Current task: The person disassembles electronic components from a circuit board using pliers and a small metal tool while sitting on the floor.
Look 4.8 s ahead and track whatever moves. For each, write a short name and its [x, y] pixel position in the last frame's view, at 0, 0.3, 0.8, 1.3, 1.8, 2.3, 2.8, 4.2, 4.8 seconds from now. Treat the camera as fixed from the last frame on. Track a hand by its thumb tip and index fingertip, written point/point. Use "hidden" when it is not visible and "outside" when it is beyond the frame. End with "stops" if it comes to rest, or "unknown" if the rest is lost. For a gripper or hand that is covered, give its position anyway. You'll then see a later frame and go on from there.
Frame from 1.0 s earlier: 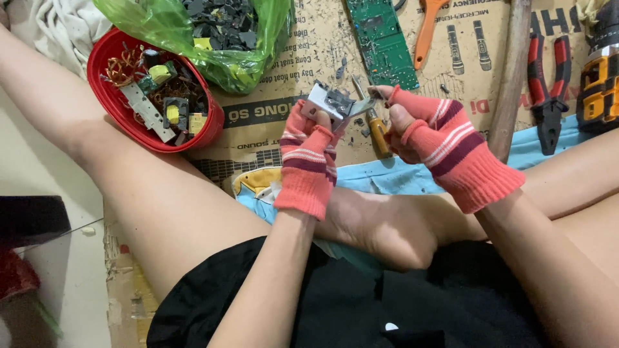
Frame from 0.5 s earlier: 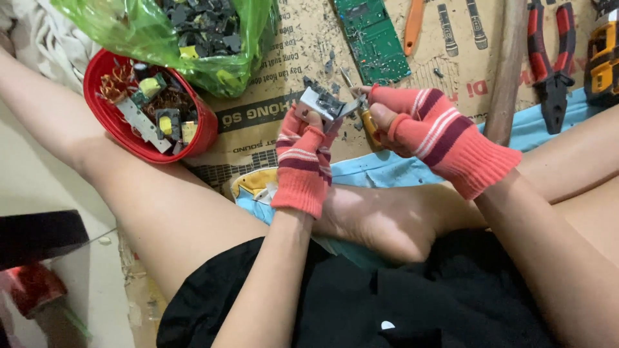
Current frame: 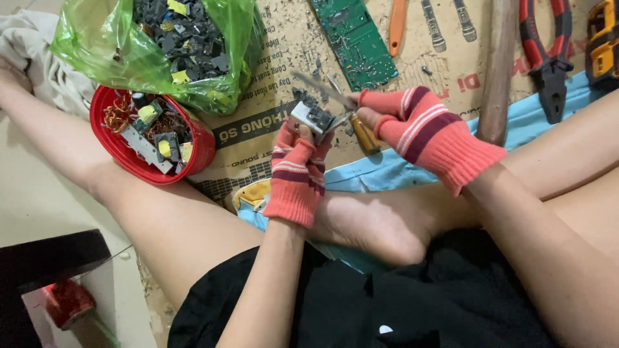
silver heat sink with black component: [313, 117] [311, 117] [309, 115] [310, 117] [308, 118] [310, 120] [309, 119] [305, 122] [330, 121]
yellow-handled knife: [346, 102] [340, 108] [343, 108] [343, 111] [339, 115] [339, 116] [337, 113] [372, 92] [370, 107]
left hand: [304, 129]/[302, 114] [301, 131]/[302, 113] [297, 123]/[294, 112] [298, 122]/[293, 112] [296, 123]/[290, 113] [304, 128]/[294, 116] [302, 122]/[296, 114] [305, 120]/[302, 124] [341, 131]/[327, 119]
right hand: [364, 119]/[346, 103] [350, 125]/[342, 135] [356, 116]/[344, 113] [347, 119]/[354, 140] [351, 120]/[351, 136] [356, 124]/[342, 135] [353, 121]/[343, 136] [363, 92]/[364, 81] [344, 116]/[351, 128]

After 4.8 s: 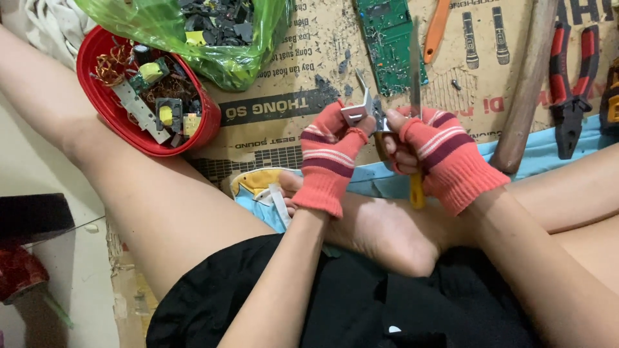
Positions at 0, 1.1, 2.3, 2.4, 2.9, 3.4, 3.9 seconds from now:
silver heat sink with black component: [366, 111] [372, 108] [356, 120] [361, 130] [365, 129] [355, 130] [355, 129]
yellow-handled knife: [416, 104] [432, 104] [441, 92] [438, 93] [435, 99] [432, 99] [441, 98]
left hand: [372, 124]/[358, 108] [356, 107]/[354, 103] [335, 104]/[336, 102] [348, 118]/[342, 115] [346, 114]/[349, 116] [342, 118]/[339, 114] [318, 119]/[312, 107]
right hand: [385, 108]/[390, 122] [400, 102]/[405, 108] [423, 95]/[421, 98] [422, 96]/[417, 97] [419, 104]/[415, 106] [417, 103]/[412, 107] [426, 102]/[424, 100]

